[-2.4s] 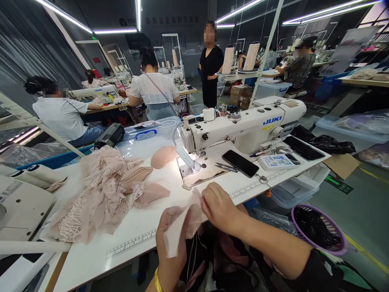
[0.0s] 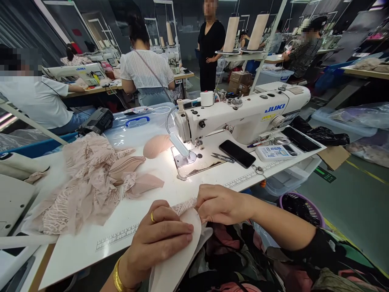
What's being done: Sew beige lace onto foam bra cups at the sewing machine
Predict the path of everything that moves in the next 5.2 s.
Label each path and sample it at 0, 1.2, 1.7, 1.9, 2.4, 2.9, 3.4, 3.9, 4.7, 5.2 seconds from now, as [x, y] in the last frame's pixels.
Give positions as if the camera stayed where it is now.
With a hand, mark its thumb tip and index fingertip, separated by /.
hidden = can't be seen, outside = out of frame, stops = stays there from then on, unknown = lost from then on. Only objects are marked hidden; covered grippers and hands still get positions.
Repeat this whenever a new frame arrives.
beige foam bra cup with lace: [179, 247] [181, 244] [182, 243] [180, 241] [174, 244] [176, 234] [179, 240] [180, 237] [182, 238] [185, 242]
left hand: [184, 236]/[193, 239] [186, 233]/[192, 237] [185, 234]/[192, 234] [181, 233]/[187, 227] [189, 228]/[178, 237] [181, 224]/[178, 231] [187, 233]/[187, 236] [183, 231]/[183, 234] [184, 236]/[183, 237] [179, 241]/[178, 241]
right hand: [201, 220]/[203, 224] [203, 220]/[204, 222] [202, 219]/[204, 222] [202, 219]/[204, 211] [200, 218]/[195, 218] [206, 230]/[202, 229] [195, 209]/[196, 208] [198, 202]/[201, 203] [199, 210]/[202, 211] [210, 180]/[212, 186]

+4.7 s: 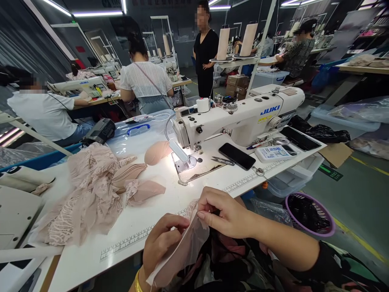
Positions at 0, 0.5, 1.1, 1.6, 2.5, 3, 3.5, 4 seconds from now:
beige foam bra cup with lace: [184, 243] [187, 248] [189, 239] [190, 239] [198, 247] [187, 238] [184, 217] [187, 216]
left hand: [186, 242]/[185, 242] [181, 247]/[180, 247] [186, 241]/[189, 250] [186, 241]/[189, 252] [184, 262]/[186, 262] [179, 248]/[181, 247] [188, 216]/[188, 202] [169, 204]/[182, 197]
right hand: [200, 215]/[203, 216] [211, 184]/[213, 190] [205, 210]/[195, 208] [203, 215]/[207, 216] [208, 181]/[208, 188] [204, 237]/[199, 216] [203, 187]/[202, 190] [198, 216]/[195, 191]

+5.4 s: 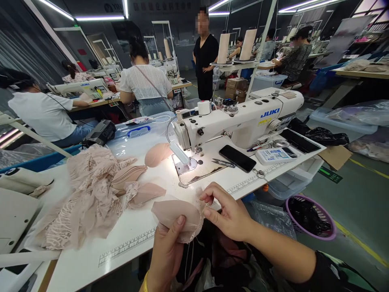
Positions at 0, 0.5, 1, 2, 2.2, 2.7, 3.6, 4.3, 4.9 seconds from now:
beige foam bra cup with lace: [180, 216] [181, 217] [177, 218] [178, 217] [179, 216] [175, 223] [181, 220] [183, 218] [184, 221]
dark metal thread snips: [224, 163] [224, 163] [224, 163] [224, 163] [224, 163] [224, 163] [224, 163] [213, 172] [205, 204]
right hand: [202, 210]/[203, 205] [207, 191]/[207, 200] [198, 210]/[201, 207] [200, 208]/[201, 209] [203, 208]/[204, 213] [212, 194]/[210, 201] [205, 206]/[202, 213] [214, 174]/[210, 175] [201, 212]/[199, 207]

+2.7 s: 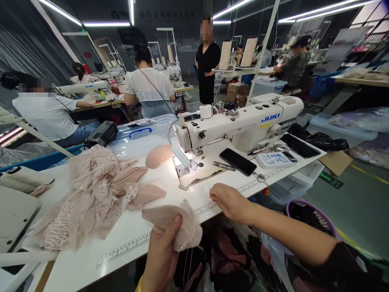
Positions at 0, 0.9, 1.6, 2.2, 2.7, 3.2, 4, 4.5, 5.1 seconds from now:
beige foam bra cup with lace: [176, 224] [182, 221] [184, 218] [185, 222] [185, 221] [184, 220] [184, 217] stops
dark metal thread snips: [224, 166] [224, 166] [215, 173] [207, 204] [206, 206] [213, 179] [203, 156] stops
left hand: [182, 213]/[176, 198] [190, 215]/[183, 198] [181, 211]/[175, 196] [183, 212]/[178, 196] [184, 212]/[179, 197] [183, 215]/[179, 199] [186, 211]/[181, 195] [188, 210]/[182, 202] [187, 205]/[183, 200]
right hand: [213, 195]/[211, 202] [206, 206]/[203, 214] [215, 175]/[211, 176] [203, 213]/[200, 208] [201, 214]/[200, 212] [210, 186]/[210, 184] [198, 204]/[204, 206] [192, 213]/[200, 213] [193, 213]/[198, 211]

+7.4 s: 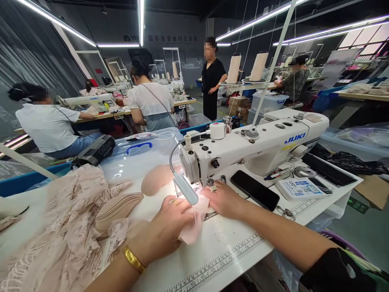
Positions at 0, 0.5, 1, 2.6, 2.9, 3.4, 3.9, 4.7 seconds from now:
beige foam bra cup with lace: [192, 216] [193, 207] [196, 208] [196, 205] [197, 206] stops
left hand: [176, 233]/[193, 226] [183, 222]/[191, 217] [185, 222]/[191, 222] [181, 217]/[194, 210] [180, 217]/[195, 209] [179, 218]/[193, 211] [179, 219]/[191, 213] [181, 218]/[194, 210]
right hand: [211, 198]/[202, 197] [213, 197]/[203, 194] [217, 198]/[212, 204] [211, 199]/[203, 201] [211, 199]/[202, 201] [211, 199]/[200, 200] [212, 197]/[209, 203] [213, 191]/[212, 197]

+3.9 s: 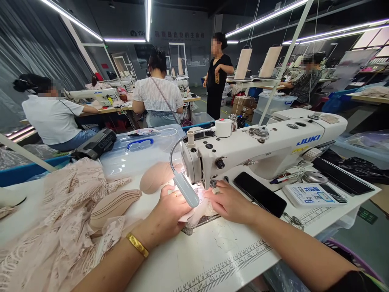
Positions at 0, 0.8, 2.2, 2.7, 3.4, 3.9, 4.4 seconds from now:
beige foam bra cup with lace: [197, 208] [199, 206] [200, 205] [196, 203] [190, 197] [177, 180] [175, 177]
beige lace and mesh piece: [115, 234] [115, 234] [115, 234] [115, 234] [115, 234] [115, 234] [131, 249]
left hand: [177, 220]/[190, 215] [179, 219]/[194, 212] [183, 214]/[194, 209] [195, 223]/[198, 230] [193, 207]/[197, 213] [194, 219]/[196, 218] [157, 232]/[164, 231]
right hand: [213, 199]/[210, 205] [214, 192]/[213, 199] [213, 197]/[208, 199] [214, 214]/[213, 222] [213, 204]/[207, 209] [210, 202]/[207, 209] [209, 203]/[211, 211]

